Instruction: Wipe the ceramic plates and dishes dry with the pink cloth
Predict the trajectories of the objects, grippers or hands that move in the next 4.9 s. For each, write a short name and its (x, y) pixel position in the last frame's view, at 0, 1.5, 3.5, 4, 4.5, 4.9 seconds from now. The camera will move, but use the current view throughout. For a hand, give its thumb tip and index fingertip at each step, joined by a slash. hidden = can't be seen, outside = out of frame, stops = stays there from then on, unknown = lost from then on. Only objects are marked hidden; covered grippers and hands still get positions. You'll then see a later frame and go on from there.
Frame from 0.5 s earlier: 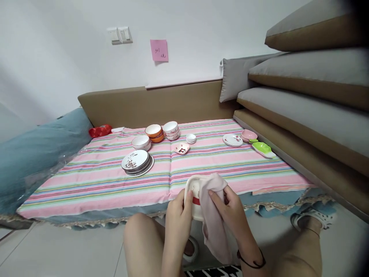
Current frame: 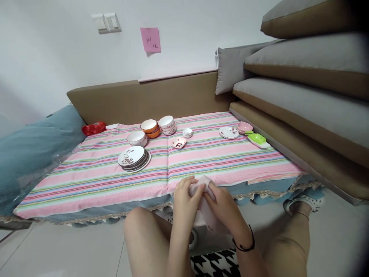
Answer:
pink cloth: (205, 200) (211, 203) (211, 202) (204, 204) (205, 212) (201, 200)
square white dish with red-scarf bear: (198, 208) (197, 191) (199, 188) (190, 190) (195, 198) (188, 189)
right hand: (204, 190)/(202, 193) (210, 182)/(208, 184) (218, 179)/(214, 180) (209, 183)/(209, 183) (206, 187)/(208, 194) (205, 185)/(204, 183)

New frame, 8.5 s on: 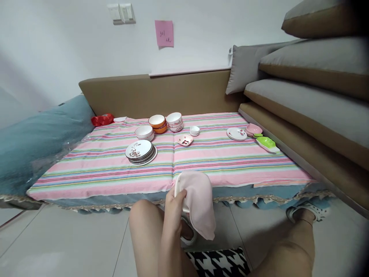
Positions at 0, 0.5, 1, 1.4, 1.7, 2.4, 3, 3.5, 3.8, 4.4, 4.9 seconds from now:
pink cloth: hidden hidden (209, 211) (208, 211) (198, 193) (211, 205) (204, 208) (215, 196) (206, 195) (205, 195) (200, 193)
square white dish with red-scarf bear: hidden hidden (189, 196) (191, 198) (188, 195) (198, 201) (199, 186) (206, 185) (194, 190) (193, 187) (192, 183)

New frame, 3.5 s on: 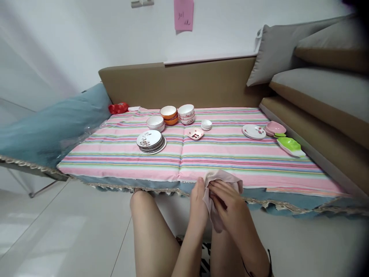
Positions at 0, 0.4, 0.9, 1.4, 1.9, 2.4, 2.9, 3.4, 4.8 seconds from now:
pink cloth: (220, 192) (211, 191) (210, 190) (205, 187) (199, 189) (210, 206) hidden hidden (230, 208)
square white dish with red-scarf bear: (212, 180) (198, 183) (198, 180) (197, 177) (192, 179) (202, 186) (192, 183) (209, 183) (212, 184)
left hand: (203, 176)/(212, 186) (184, 176)/(185, 173) unknown
right hand: (214, 194)/(205, 186) (204, 201)/(191, 190) (202, 208)/(189, 186) (198, 206)/(186, 187) (199, 205)/(187, 191) (211, 207)/(203, 207) unknown

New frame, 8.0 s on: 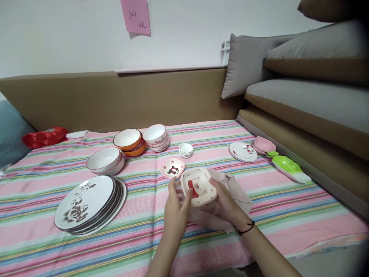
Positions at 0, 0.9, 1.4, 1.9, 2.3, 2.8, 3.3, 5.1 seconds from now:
square white dish with red-scarf bear: (198, 187) (192, 189) (191, 180) (193, 183) (217, 171) (253, 157) (248, 155) hidden
left hand: (189, 188)/(184, 179) (190, 189)/(188, 185) (190, 188)/(189, 186) (186, 187)/(188, 186) (195, 192)/(187, 178) (194, 197)/(185, 183) (186, 206)/(186, 197) (190, 209)/(187, 199)
right hand: (209, 179)/(200, 182) (205, 184)/(200, 182) (203, 183)/(203, 179) (202, 187)/(201, 183) (226, 172)/(224, 177) (260, 161)/(259, 164) (257, 159)/(258, 163) unknown

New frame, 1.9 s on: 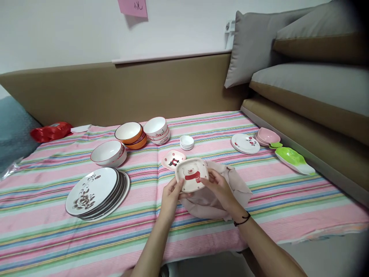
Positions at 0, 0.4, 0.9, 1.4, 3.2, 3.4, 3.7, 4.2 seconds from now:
square white dish with red-scarf bear: (192, 175) (216, 163) (253, 149) (248, 147) hidden (246, 140) stops
left hand: (185, 179)/(188, 177) (194, 184)/(186, 170) (193, 188)/(185, 174) (185, 196)/(186, 187) (188, 198)/(186, 190) (189, 199)/(187, 190) (189, 199)/(188, 191) (190, 202)/(189, 194)
right hand: (201, 178)/(200, 175) (225, 164)/(223, 168) (261, 153)/(259, 156) (258, 151)/(259, 155) unknown

